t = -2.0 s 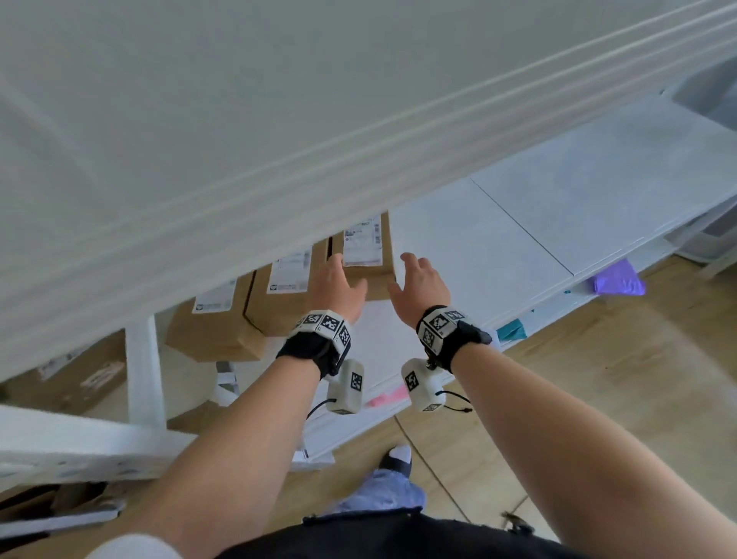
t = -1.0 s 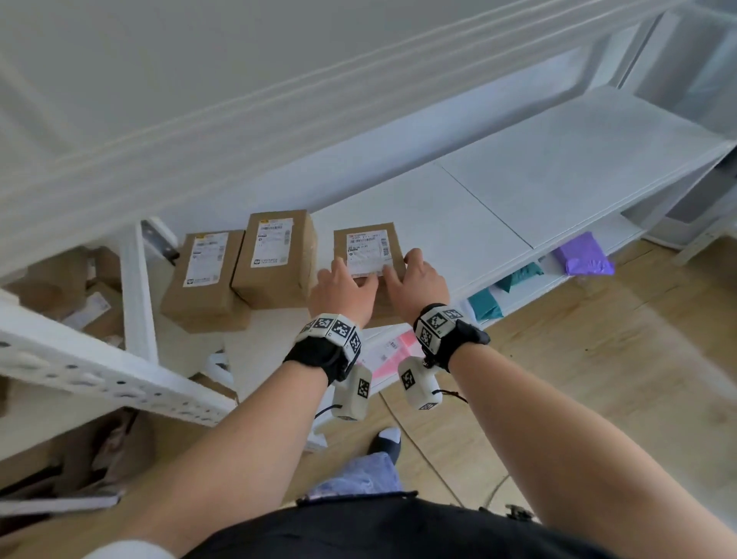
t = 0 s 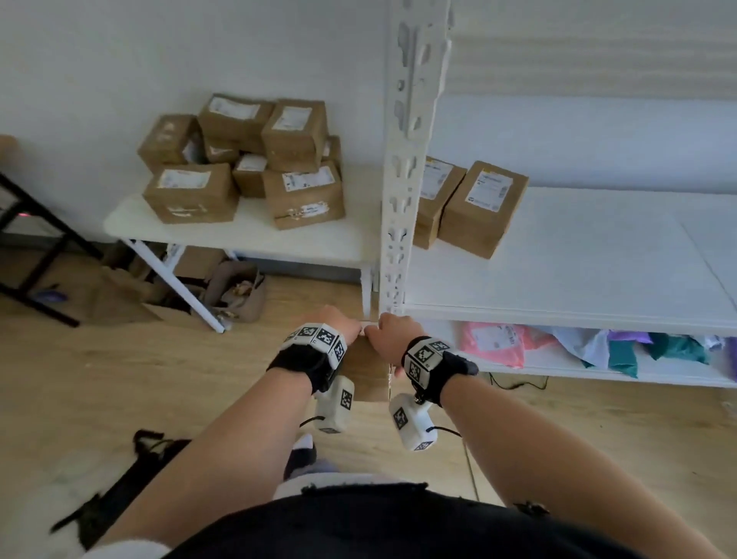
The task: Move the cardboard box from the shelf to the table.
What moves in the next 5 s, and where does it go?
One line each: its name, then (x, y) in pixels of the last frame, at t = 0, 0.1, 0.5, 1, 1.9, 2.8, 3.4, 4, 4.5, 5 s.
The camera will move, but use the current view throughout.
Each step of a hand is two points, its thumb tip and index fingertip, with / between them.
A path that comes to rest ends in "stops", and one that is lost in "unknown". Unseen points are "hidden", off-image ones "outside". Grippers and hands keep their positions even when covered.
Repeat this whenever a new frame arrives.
cardboard box with red-logo label: (365, 363) (333, 352) (248, 238) (203, 143) (187, 147) (193, 154) stops
cardboard box with yellow-logo label: (484, 207) (484, 207) (484, 207) (484, 207) (484, 207) (484, 207) (484, 207) (484, 207) (486, 228) (524, 210)
left hand: (354, 327)/(339, 334) (312, 317)/(302, 324) (225, 217)/(204, 224) (184, 143)/(159, 145) (177, 141)/(148, 135) (335, 241)/(338, 227) (511, 274)/(505, 258) (493, 206)/(471, 185) (484, 199)/(481, 210) (525, 211)/(495, 200)
right hand: (366, 326)/(380, 334) (333, 320)/(346, 328) (244, 221)/(261, 211) (203, 139)/(219, 127) (196, 139)/(208, 130) (347, 257)/(356, 252) (529, 289)/(534, 284) (528, 235)/(537, 231) (506, 214)/(512, 223) (547, 225)/(558, 233)

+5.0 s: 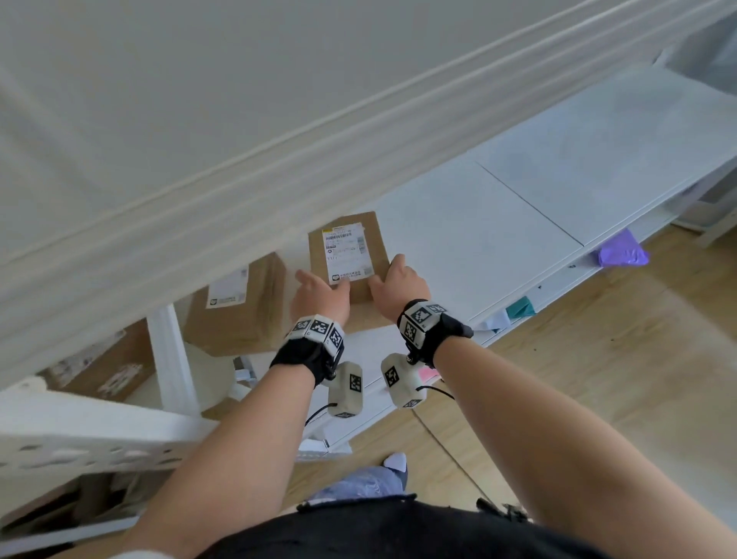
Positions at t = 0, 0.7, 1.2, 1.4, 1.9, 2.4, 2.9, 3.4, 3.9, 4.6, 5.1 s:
cardboard box with yellow-logo label: (350, 260) (422, 367) outside outside (125, 438) (28, 293) outside outside stops
left hand: (344, 277)/(309, 277) (407, 399)/(366, 386) outside outside outside outside outside outside outside outside (273, 506)/(268, 440)
right hand: (377, 275)/(392, 277) (452, 397)/(477, 394) outside outside outside/(44, 510) outside outside outside outside outside/(136, 546) (317, 466)/(339, 428)

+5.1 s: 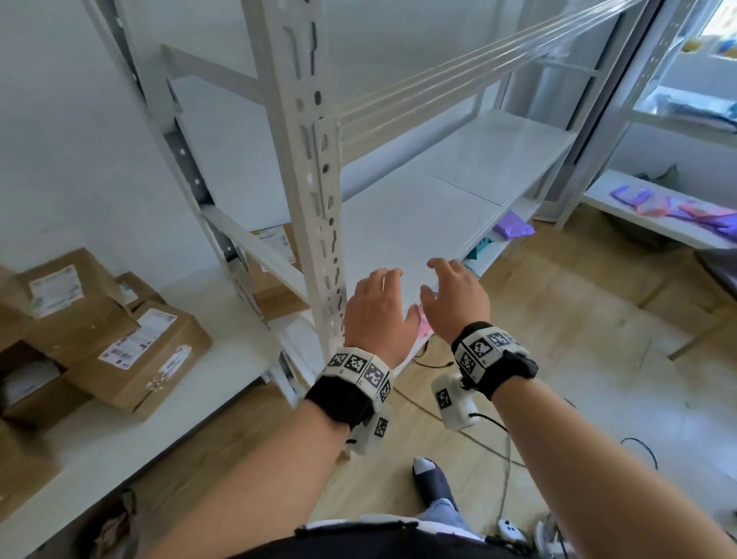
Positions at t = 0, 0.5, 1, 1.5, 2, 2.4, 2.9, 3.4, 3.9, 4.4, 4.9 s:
cardboard box with yellow-logo label: (274, 271) (274, 271) (282, 258) (298, 259) (354, 246) (414, 255) (427, 400) (281, 432) (126, 329) outside outside
left hand: (414, 303)/(397, 271) (361, 249)/(331, 242) (295, 261)/(264, 267) (319, 258)/(286, 281) (368, 248)/(335, 261) (426, 269)/(387, 269) (423, 382)/(384, 365) (265, 389)/(232, 389) (117, 350)/(75, 354) outside outside
right hand: (427, 284)/(431, 264) (388, 238)/(380, 227) (333, 273)/(309, 247) (349, 251)/(327, 249) (385, 237)/(385, 245) (438, 261)/(442, 262) (448, 380)/(451, 387) (284, 397)/(298, 403) (130, 346)/(155, 331) (11, 263)/(34, 251) outside

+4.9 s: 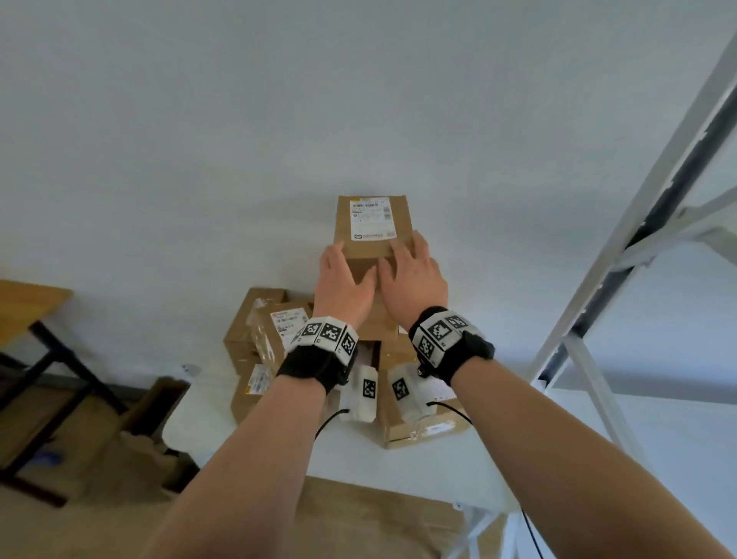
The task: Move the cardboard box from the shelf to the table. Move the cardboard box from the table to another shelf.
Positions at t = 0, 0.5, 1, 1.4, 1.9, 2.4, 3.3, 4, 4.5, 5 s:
cardboard box with yellow-logo label: (374, 234) (359, 247) (360, 247) (360, 247) (360, 244) (369, 236) (511, 440) hidden hidden hidden
left hand: (374, 266)/(340, 240) (360, 270)/(335, 246) (356, 248)/(339, 227) (339, 246)/(313, 241) (350, 247)/(346, 266) (357, 249)/(361, 243) (514, 449)/(495, 377) unknown
right hand: (385, 260)/(390, 247) (373, 265)/(388, 239) (397, 258)/(411, 231) (391, 241)/(416, 235) (387, 248)/(391, 255) (407, 258)/(407, 256) (644, 482)/(591, 472) unknown

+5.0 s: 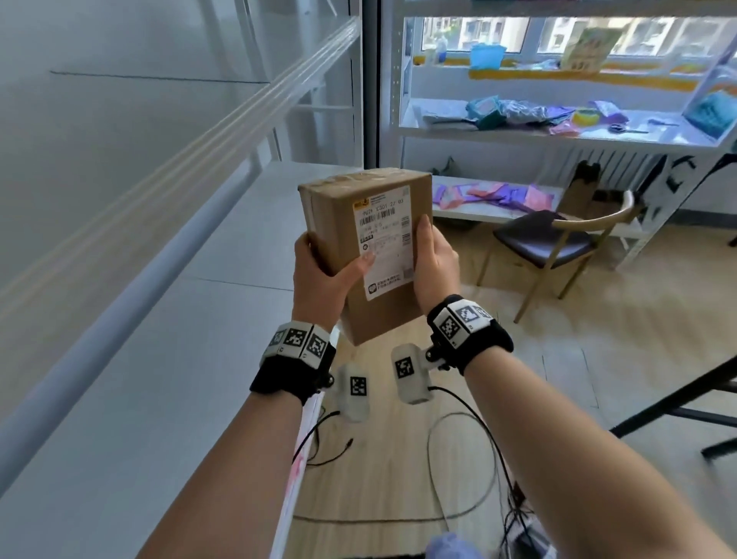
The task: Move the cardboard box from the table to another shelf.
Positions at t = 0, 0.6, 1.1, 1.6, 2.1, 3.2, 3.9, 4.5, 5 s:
cardboard box with yellow-logo label: (368, 251) (399, 151) (369, 123) (348, 109) (346, 118) (353, 112) (360, 115) stops
left hand: (374, 253)/(329, 233) (400, 156)/(370, 150) (372, 147)/(346, 137) (356, 141)/(325, 128) (351, 143)/(315, 137) (357, 143)/(320, 138) (326, 191)/(308, 198) (291, 309)/(264, 327) outside
right hand: (424, 216)/(401, 237) (425, 134)/(414, 154) (385, 120)/(383, 130) (361, 103)/(361, 105) (350, 117)/(351, 123) (350, 118)/(344, 115) (319, 170)/(308, 169) (281, 294)/(261, 295) (233, 541)/outside

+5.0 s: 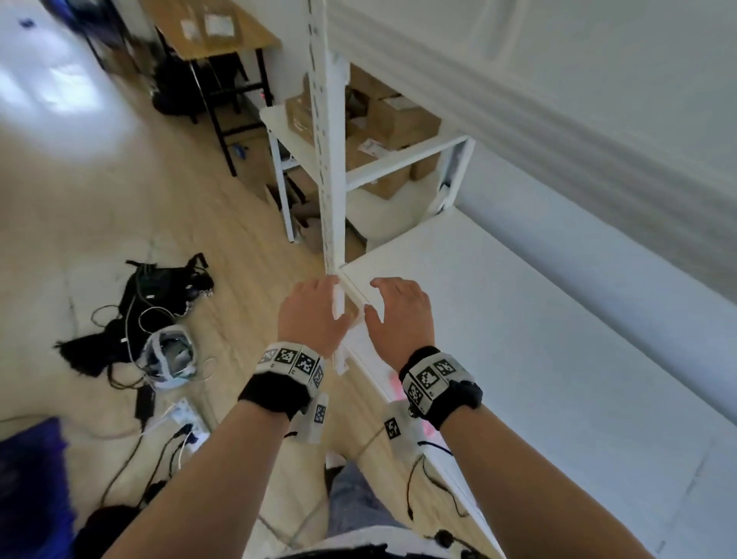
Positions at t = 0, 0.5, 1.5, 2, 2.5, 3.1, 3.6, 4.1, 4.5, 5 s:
cardboard box with red-logo label: hidden (327, 81) (327, 81) (329, 74) (330, 78) (320, 50) (300, 113) (233, 220) (196, 322) outside
left hand: (349, 307)/(334, 279) (247, 206)/(231, 182) (260, 73)/(256, 50) (314, 62)/(307, 53) (315, 63)/(312, 65) (294, 34)/(305, 20) (274, 81)/(304, 68) (208, 173)/(260, 161) (185, 270)/(236, 251) (329, 512)/(425, 510)
right hand: (369, 305)/(372, 283) (249, 201)/(249, 184) (276, 78)/(289, 65) (314, 67)/(338, 61) (319, 62)/(339, 59) (299, 28)/(321, 33) (282, 76)/(286, 99) (194, 188)/(189, 216) (133, 289)/(128, 326) outside

